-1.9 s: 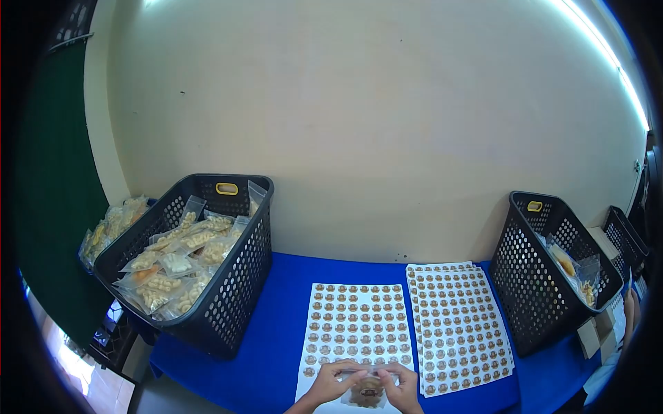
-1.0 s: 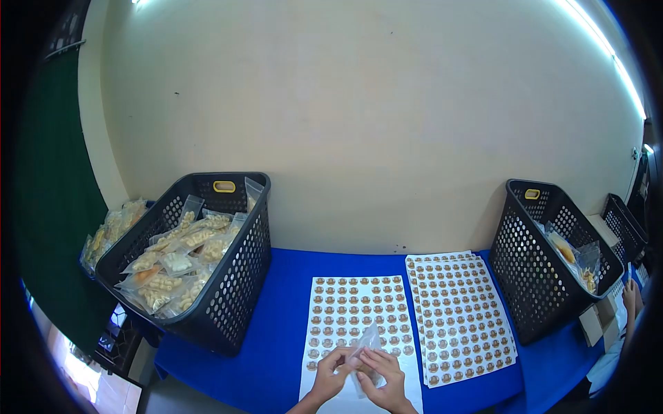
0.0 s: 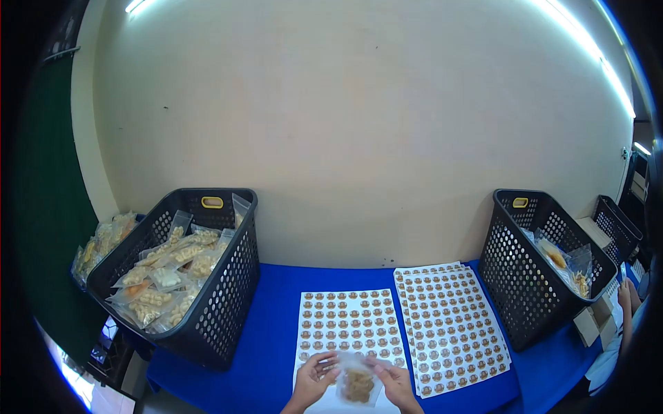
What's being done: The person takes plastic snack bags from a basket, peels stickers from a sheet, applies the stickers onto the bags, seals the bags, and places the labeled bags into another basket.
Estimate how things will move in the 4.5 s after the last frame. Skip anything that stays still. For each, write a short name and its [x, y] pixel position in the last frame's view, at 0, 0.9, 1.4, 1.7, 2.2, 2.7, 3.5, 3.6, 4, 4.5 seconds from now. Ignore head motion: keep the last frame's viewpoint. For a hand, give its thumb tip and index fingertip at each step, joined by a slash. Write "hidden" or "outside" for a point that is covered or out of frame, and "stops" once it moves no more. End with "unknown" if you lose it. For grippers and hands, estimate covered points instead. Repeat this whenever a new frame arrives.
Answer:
clear snack bag with round label: [357, 382] [368, 394] [385, 366] [364, 376] [369, 390] [372, 375] [371, 391] [371, 384] [368, 374] [359, 386]
left hand: [338, 372]/[332, 354] [361, 376]/[355, 384] [351, 371]/[344, 366] [365, 386]/[356, 362] [363, 374]/[367, 373] [358, 369]/[348, 353] [364, 376]/[362, 381] [358, 383]/[358, 376] [351, 371]/[340, 363] [345, 371]/[350, 366]
right hand: [376, 369]/[365, 366] [376, 383]/[362, 381] [410, 354]/[404, 354] [387, 386]/[368, 369] [374, 376]/[372, 374] [395, 362]/[385, 359] [383, 379]/[377, 378] [386, 378]/[383, 377] [384, 372]/[381, 370] [370, 379]/[382, 358]

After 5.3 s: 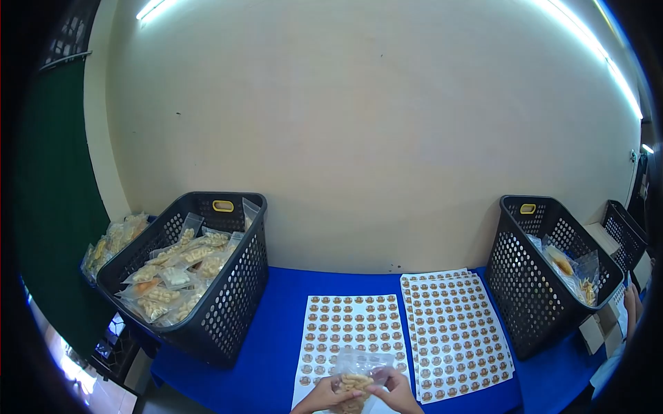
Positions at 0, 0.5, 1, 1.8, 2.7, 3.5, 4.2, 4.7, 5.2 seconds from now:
clear snack bag with round label: [357, 384] [364, 369] [346, 373] [354, 379] [356, 382] [354, 383] [606, 244] [589, 269] hidden
left hand: [364, 391]/[363, 380] [353, 383]/[346, 364] [349, 375]/[344, 365] [354, 379]/[345, 365] [356, 390]/[341, 367] [355, 382]/[346, 370] [338, 371]/[342, 363] [348, 376]/[353, 368] [212, 319]/[215, 314]
right hand: [373, 383]/[372, 379] [372, 376]/[372, 367] [358, 384]/[376, 367] [362, 377]/[363, 377] [363, 378]/[362, 372] [360, 381]/[367, 384] [599, 268]/[606, 257] [587, 290]/[592, 288] [568, 290]/[576, 281]

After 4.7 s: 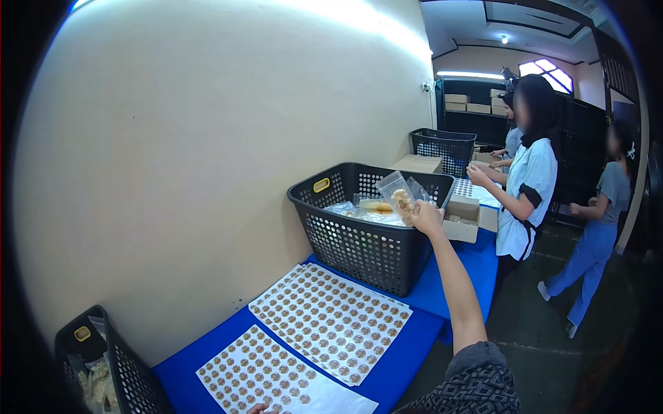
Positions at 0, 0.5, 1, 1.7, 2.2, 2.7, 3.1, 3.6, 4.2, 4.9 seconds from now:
round brown sticker: hidden outside outside outside outside outside outside outside outside [268, 368]
left hand: [263, 413]/[261, 405] outside unknown
right hand: [410, 214]/[416, 209] [383, 229]/[386, 219] outside/[283, 405] outside outside outside outside/[280, 413] [281, 413]/[278, 411] [281, 410]/[278, 410] [267, 366]/[266, 354]

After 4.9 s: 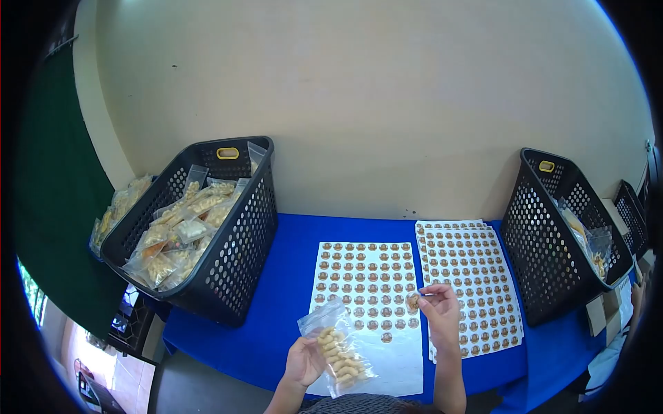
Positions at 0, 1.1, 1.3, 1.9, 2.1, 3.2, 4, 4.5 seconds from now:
clear bag of pale curved snacks: [338, 350] [318, 309] [305, 312] [367, 329] [370, 329] [368, 320] [373, 321] [363, 339]
round brown sticker: [413, 301] [310, 313] [300, 315] [372, 335] [369, 334] [370, 329] hidden hidden
left hand: [311, 336]/[329, 330] [307, 307]/[303, 295] [289, 307]/[289, 297] [362, 333]/[357, 316] [362, 332]/[357, 322] [366, 332]/[358, 319] [369, 341]/[361, 318] [353, 324]/[352, 325]
right hand: [420, 301]/[428, 290] [376, 318]/[391, 297] [382, 316]/[394, 299] [373, 321]/[376, 318] [371, 327]/[376, 316] [374, 319]/[378, 313] [371, 338]/[373, 317] [359, 349]/[359, 326]

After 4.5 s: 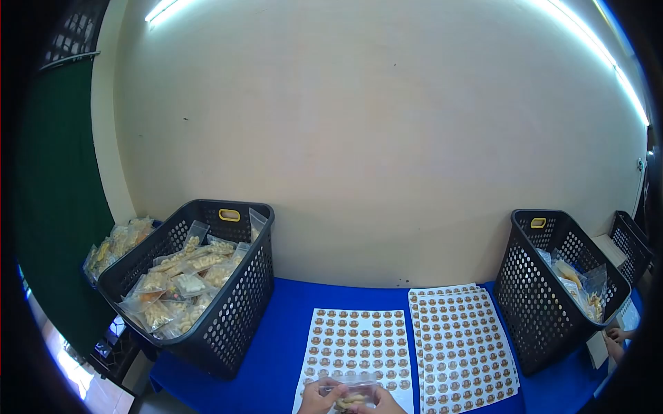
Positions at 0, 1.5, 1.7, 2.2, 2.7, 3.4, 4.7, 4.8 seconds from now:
clear bag of pale curved snacks: [353, 398] [355, 395] [352, 391] [358, 408] [360, 412] [347, 391] [361, 399] [356, 397]
left hand: [344, 386]/[343, 386] [342, 395]/[340, 391] [356, 410]/[338, 379] [351, 400]/[345, 404] [349, 403]/[347, 400] [343, 395]/[341, 385] [354, 404]/[349, 394] [351, 400]/[347, 392]
right hand: [349, 407]/[350, 387] [374, 393]/[370, 393] [358, 401]/[357, 392] [360, 404]/[365, 386] [371, 403]/[368, 402] [349, 409]/[352, 391] [362, 400]/[361, 392] [359, 403]/[361, 393]

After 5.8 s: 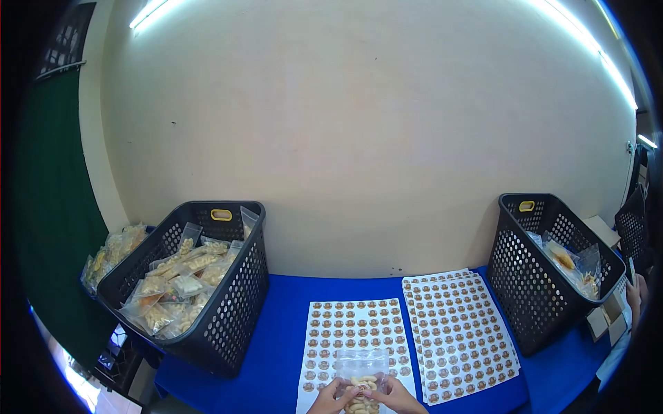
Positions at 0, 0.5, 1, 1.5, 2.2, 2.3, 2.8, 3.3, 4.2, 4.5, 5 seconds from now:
clear bag of pale curved snacks: [363, 386] [362, 387] [364, 386] [361, 389] [373, 397] [370, 399] [364, 405] [360, 399] [371, 379] [364, 399] [367, 397]
left hand: [357, 391]/[352, 383] [362, 399]/[346, 377] [354, 388]/[353, 385] [355, 389]/[350, 387] [375, 410]/[365, 404] [371, 402]/[365, 391] [362, 397]/[358, 397] [360, 390]/[356, 397] [378, 393]/[363, 370] [362, 386]/[363, 380] [367, 395]/[361, 390]
right hand: [364, 394]/[365, 377] [362, 393]/[364, 376] [367, 391]/[369, 373] [363, 397]/[368, 378] [386, 380]/[380, 380] [382, 384]/[378, 385] [368, 395]/[365, 394] [368, 391]/[364, 393] [363, 395]/[364, 378] [382, 385]/[395, 365] [377, 394]/[374, 383]

